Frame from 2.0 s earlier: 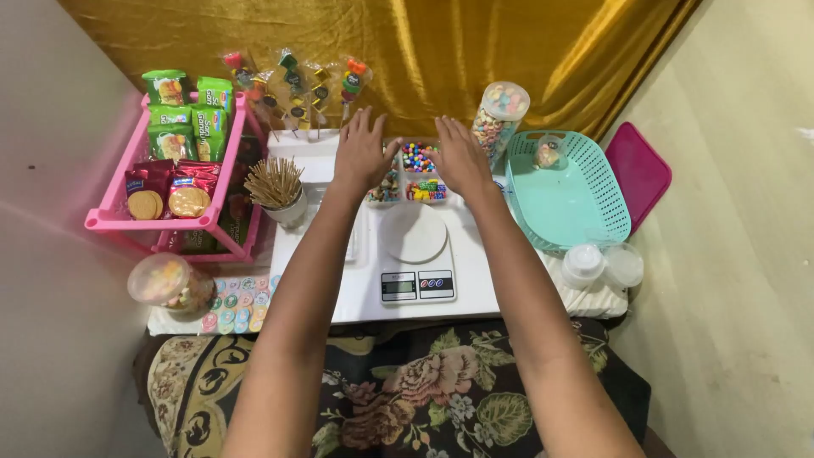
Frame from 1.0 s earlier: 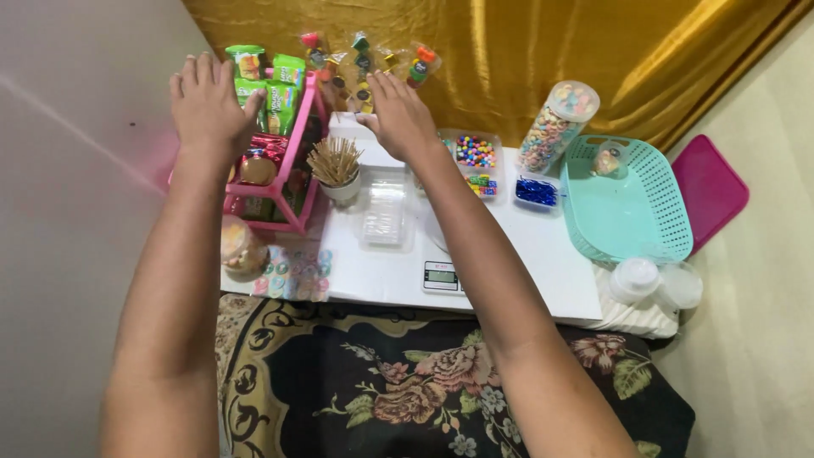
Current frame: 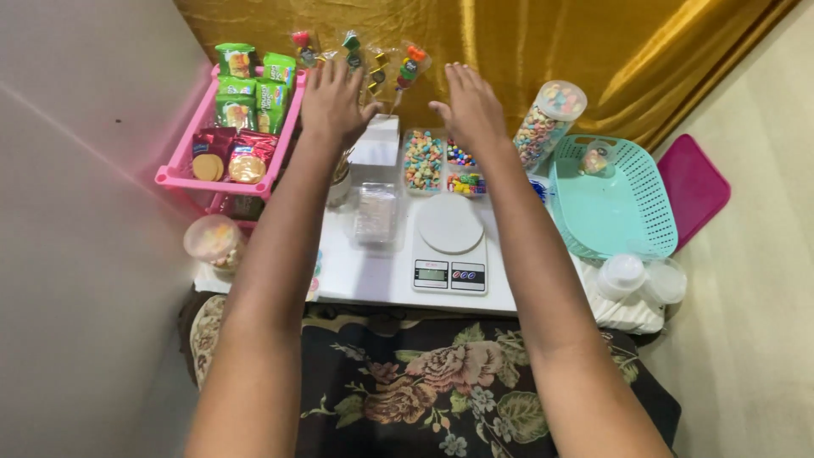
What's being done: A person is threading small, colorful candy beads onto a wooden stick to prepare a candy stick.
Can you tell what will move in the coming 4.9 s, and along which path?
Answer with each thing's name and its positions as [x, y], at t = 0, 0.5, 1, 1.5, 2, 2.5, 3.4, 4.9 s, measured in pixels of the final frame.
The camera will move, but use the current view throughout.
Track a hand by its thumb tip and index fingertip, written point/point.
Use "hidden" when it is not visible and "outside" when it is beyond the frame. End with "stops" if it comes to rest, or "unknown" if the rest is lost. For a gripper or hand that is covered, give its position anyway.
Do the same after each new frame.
left hand: [381, 103]/[356, 62] [500, 108]/[482, 68] [629, 156]/[614, 111] [565, 138]/[554, 94] [449, 140]/[432, 101] [448, 247]/[438, 214] [444, 259]/[436, 223] [442, 261]/[439, 229]
right hand: [432, 100]/[449, 63] [546, 102]/[571, 70] [700, 138]/[729, 116] [627, 135]/[655, 112] [479, 145]/[500, 118] [457, 231]/[470, 209] [459, 241]/[465, 217] [400, 135]/[394, 137]

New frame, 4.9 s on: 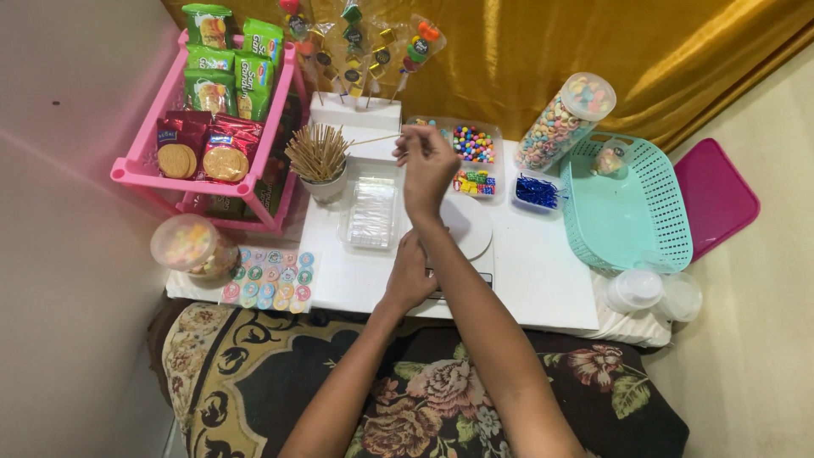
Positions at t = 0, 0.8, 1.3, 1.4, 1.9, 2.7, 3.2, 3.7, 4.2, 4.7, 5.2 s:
wooden stick: [375, 139] [487, 232] [497, 227] [494, 224] [501, 225] [507, 224] [509, 224] [511, 226] [511, 226] [504, 227] [489, 235]
left hand: [451, 269]/[446, 232] [448, 260]/[448, 233] [461, 211]/[459, 195] [456, 201]/[457, 189] [398, 225]/[404, 214] [456, 172]/[456, 172] [452, 172]/[455, 173] [452, 173]/[454, 174] [458, 181]/[456, 175] [459, 220]/[459, 206] [453, 230]/[457, 221]
right hand: [408, 128]/[400, 131] [513, 247]/[509, 242] [525, 241]/[519, 241] [525, 241]/[520, 241] [525, 241]/[520, 240] [528, 243]/[523, 241] [529, 243]/[523, 242] [530, 243]/[524, 242] [530, 243]/[523, 242] [529, 244]/[522, 242] [520, 247]/[514, 245]

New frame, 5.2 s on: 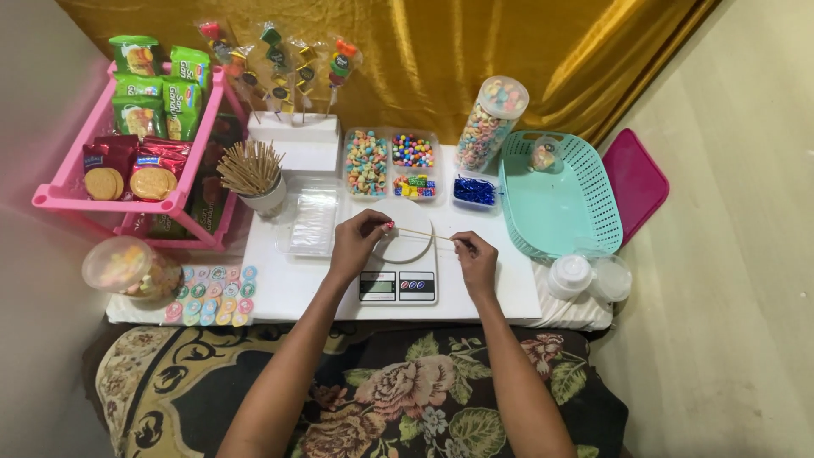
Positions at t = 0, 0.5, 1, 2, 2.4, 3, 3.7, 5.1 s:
wooden stick: [426, 234] [426, 234] [426, 238] [417, 243] [418, 243] [411, 244] [414, 244] [415, 237]
red cube bead: [388, 226] [389, 228] [395, 235] [402, 241] [406, 242] [401, 242] [405, 242] [413, 236]
left hand: [387, 231]/[390, 222] [388, 229]/[392, 223] [395, 239]/[397, 229] [400, 248]/[406, 233] [404, 248]/[408, 232] [397, 185]/[406, 182] [401, 187]/[403, 183] [376, 233]/[380, 225]
right hand: [456, 243]/[450, 242] [457, 242]/[450, 242] [453, 242]/[447, 243] [438, 243]/[434, 242] [438, 243]/[434, 240] [444, 237]/[438, 237] [439, 243]/[438, 245] [449, 238]/[444, 243]

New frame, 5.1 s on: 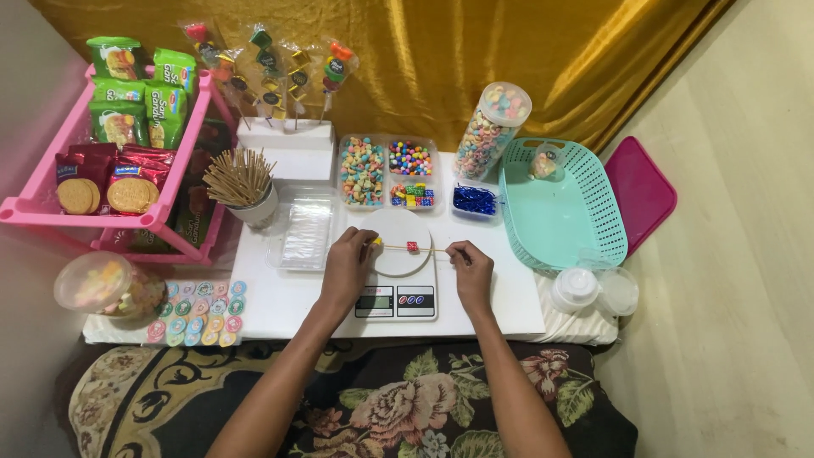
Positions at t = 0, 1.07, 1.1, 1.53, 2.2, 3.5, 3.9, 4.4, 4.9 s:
yellow cube bead: [378, 240] [379, 242] [379, 242] [383, 243] [392, 250] [394, 251] [395, 253] [401, 255] [401, 256]
left hand: [374, 246]/[377, 236] [375, 244]/[376, 238] [375, 244]/[377, 238] [388, 250]/[380, 238] [387, 257]/[387, 246] [387, 258]/[388, 248] [383, 256]/[387, 254] stops
right hand: [449, 249]/[444, 255] [447, 248]/[443, 255] [447, 248]/[443, 255] [447, 248]/[443, 256] [440, 251]/[438, 256] [398, 260]/[400, 244] [394, 257]/[392, 247] [400, 257]/[398, 248] [401, 258]/[400, 249]

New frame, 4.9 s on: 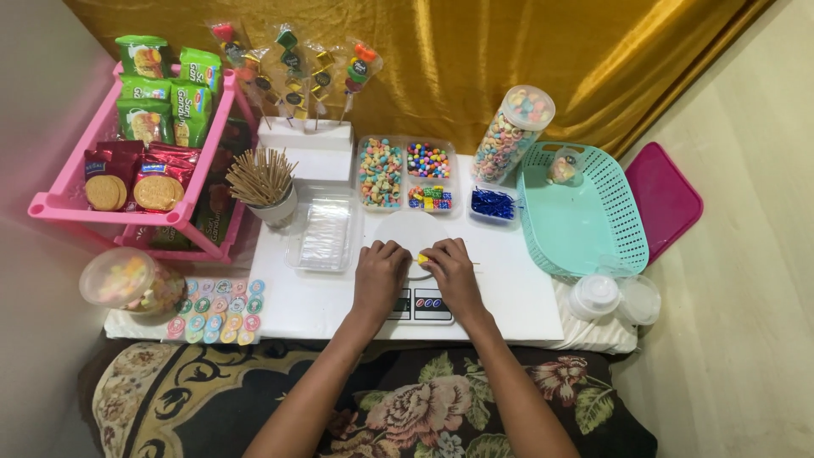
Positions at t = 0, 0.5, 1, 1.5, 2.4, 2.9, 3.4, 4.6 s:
blue cube bead: hidden hidden hidden hidden [433, 243] [426, 275] [395, 265] [404, 263]
left hand: [406, 258]/[410, 261] [406, 258]/[410, 258] [404, 262]/[406, 256] [406, 263]/[408, 261] [406, 263]/[407, 259] [426, 285]/[424, 269] [394, 275]/[396, 257] [402, 269]/[405, 258]
right hand: [422, 261]/[421, 252] [422, 263]/[422, 251] [458, 225]/[453, 214] [452, 207]/[441, 204] [436, 244]/[430, 234] [430, 271]/[431, 272] [448, 273]/[443, 258] [450, 271]/[443, 270]

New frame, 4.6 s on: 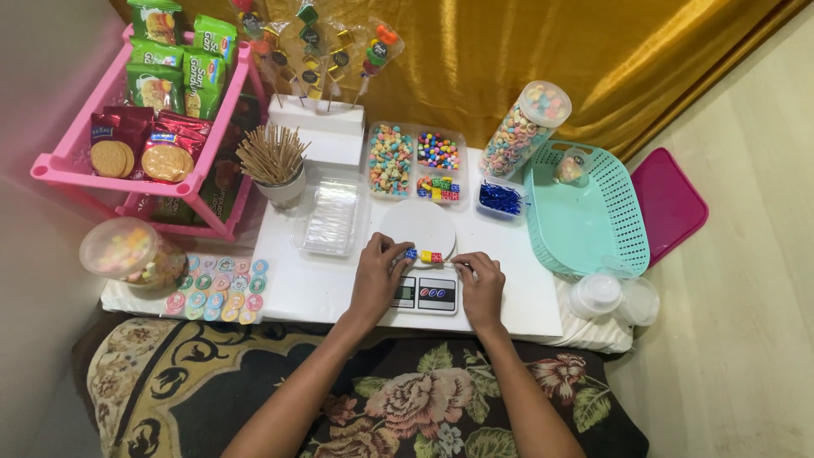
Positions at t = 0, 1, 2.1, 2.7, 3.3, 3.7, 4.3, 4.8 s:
left hand: [409, 259]/[412, 248] [413, 262]/[414, 247] [410, 261]/[415, 249] [420, 227]/[424, 216] [428, 176]/[430, 176] [425, 178]/[433, 164] [388, 256]/[395, 247] [394, 262]/[400, 254]
right hand: [456, 263]/[449, 262] [452, 265]/[447, 260] [456, 260]/[453, 258] [474, 250]/[461, 254] [483, 249]/[465, 256] [484, 249]/[466, 257] [460, 261]/[460, 262] [464, 256]/[462, 260]

